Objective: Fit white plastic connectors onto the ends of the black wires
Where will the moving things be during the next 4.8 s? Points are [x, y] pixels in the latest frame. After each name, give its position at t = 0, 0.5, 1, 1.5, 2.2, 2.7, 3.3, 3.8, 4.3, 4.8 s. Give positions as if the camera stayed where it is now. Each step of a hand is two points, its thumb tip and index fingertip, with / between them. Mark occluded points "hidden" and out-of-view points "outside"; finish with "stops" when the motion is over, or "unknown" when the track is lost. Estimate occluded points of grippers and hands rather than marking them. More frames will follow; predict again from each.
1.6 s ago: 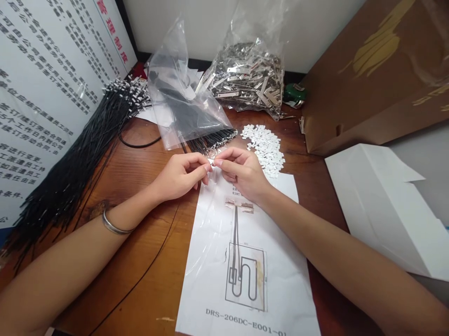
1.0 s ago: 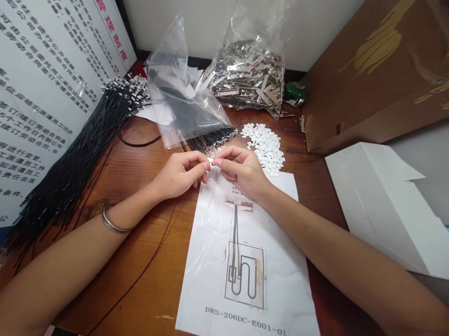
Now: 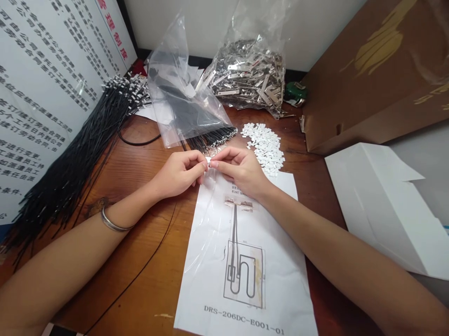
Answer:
left hand: [210, 166]/[205, 174] [210, 167]/[204, 174] [212, 165]/[205, 172] [211, 164]/[205, 172] [208, 164]/[203, 172] [207, 166]/[203, 172] [206, 167]/[204, 175] [214, 164]/[206, 172] [212, 166]/[206, 174] [215, 175]/[207, 183]
right hand: [208, 163]/[214, 164] [209, 163]/[212, 164] [210, 161]/[213, 162] [211, 162]/[213, 162] [208, 163]/[213, 164] [207, 163]/[211, 164] [207, 164]/[208, 165] [208, 163]/[211, 161] [213, 167]/[216, 177] [212, 171]/[218, 185]

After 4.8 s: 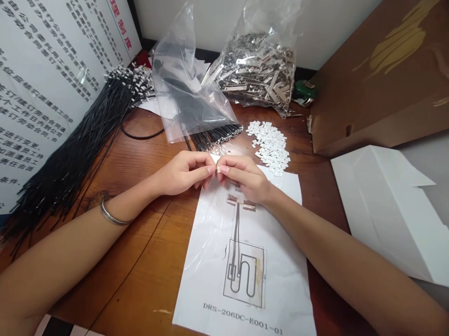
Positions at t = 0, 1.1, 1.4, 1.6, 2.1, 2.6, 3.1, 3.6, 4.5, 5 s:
left hand: [220, 172]/[211, 180] [217, 167]/[212, 174] [217, 166]/[210, 173] [218, 166]/[211, 174] [222, 167]/[210, 173] [220, 171]/[209, 177] [223, 170]/[210, 177] [222, 164]/[211, 171] [218, 151]/[207, 159] [220, 155]/[208, 164]
right hand: [217, 167]/[222, 182] [215, 165]/[220, 178] [217, 165]/[220, 179] [217, 165]/[219, 182] [218, 167]/[225, 183] [215, 170]/[226, 185] [217, 169]/[226, 186] [219, 166]/[221, 181] [223, 155]/[226, 162] [214, 156]/[215, 154]

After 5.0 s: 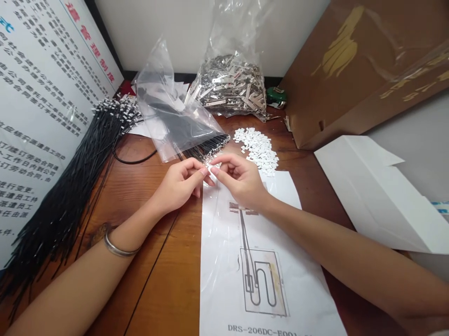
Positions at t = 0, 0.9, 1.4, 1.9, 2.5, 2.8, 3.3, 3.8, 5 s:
left hand: [216, 169]/[206, 178] [213, 169]/[212, 178] [215, 171]/[213, 178] [218, 175]/[215, 183] [221, 182]/[220, 183] [199, 151]/[203, 177] [129, 124]/[136, 132] [180, 168]/[187, 164] [185, 166]/[186, 164]
right hand: [210, 170]/[211, 168] [213, 169]/[206, 170] [215, 170]/[203, 172] [227, 146]/[222, 146] [224, 148]/[219, 155] [228, 146]/[222, 152] [217, 155]/[216, 162] [214, 159]/[215, 166] [213, 163]/[213, 169]

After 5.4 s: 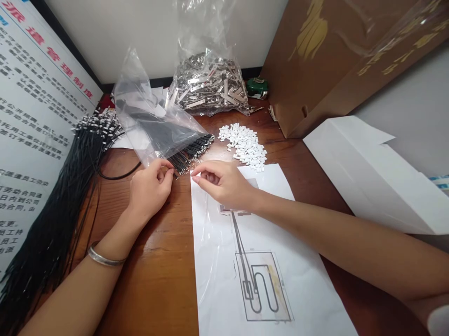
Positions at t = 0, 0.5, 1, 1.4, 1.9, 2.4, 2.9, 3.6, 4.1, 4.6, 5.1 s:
left hand: [171, 172]/[171, 170] [171, 168]/[173, 166] [171, 176]/[175, 172] [171, 176]/[176, 173] [171, 175]/[174, 173] [170, 167]/[172, 167] [171, 167]/[172, 159] [180, 177]/[185, 179] [193, 192]/[196, 194] [197, 194]/[188, 180] [195, 198]/[190, 198]
right hand: [194, 178]/[193, 180] [188, 196]/[182, 175] [188, 197]/[184, 178] [188, 197]/[184, 179] [188, 198]/[183, 179] [189, 198]/[184, 179] [188, 198]/[184, 179] [188, 198]/[183, 180] [194, 193]/[181, 170] [197, 183]/[188, 187] [217, 138]/[213, 145]

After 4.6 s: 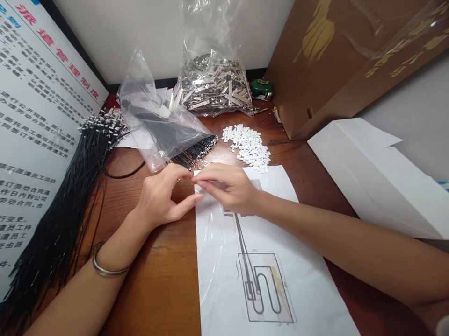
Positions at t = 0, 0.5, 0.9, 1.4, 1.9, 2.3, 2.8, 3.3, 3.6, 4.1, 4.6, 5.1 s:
left hand: [201, 194]/[192, 179] [199, 197]/[193, 198] [198, 210]/[191, 222] [188, 179]/[183, 198] [199, 192]/[195, 200] [197, 186]/[194, 195] [198, 188]/[195, 194] [194, 187]/[193, 193] [194, 187]/[193, 191] [193, 183]/[192, 192] [203, 181]/[202, 194] [203, 184]/[203, 192]
right hand: [200, 183]/[191, 187] [221, 138]/[216, 146] [225, 135]/[219, 144] [208, 153]/[199, 168] [199, 168]/[188, 174] [197, 179]/[190, 178] [196, 179]/[197, 182] [196, 176]/[199, 180] [195, 175]/[200, 180] [200, 179]/[205, 184] [202, 176]/[206, 181] [200, 173]/[206, 178]

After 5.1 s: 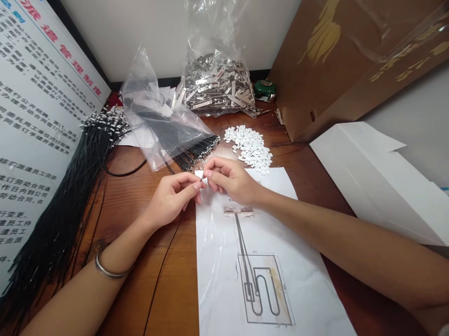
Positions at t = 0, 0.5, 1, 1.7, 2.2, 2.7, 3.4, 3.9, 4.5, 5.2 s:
left hand: [205, 183]/[204, 191] [205, 183]/[206, 191] [207, 182]/[206, 192] [208, 184]/[201, 192] [208, 186]/[205, 194] [208, 188]/[210, 201] [209, 182]/[206, 193] [207, 182]/[203, 193] [208, 181]/[202, 191] [201, 182]/[199, 191]
right hand: [202, 173]/[207, 178] [197, 175]/[205, 178] [198, 177]/[201, 177] [207, 167]/[205, 167] [201, 181]/[205, 181] [202, 168]/[208, 171] [199, 179]/[201, 178] [198, 180]/[202, 178] [198, 179]/[200, 180] [200, 175]/[199, 180]

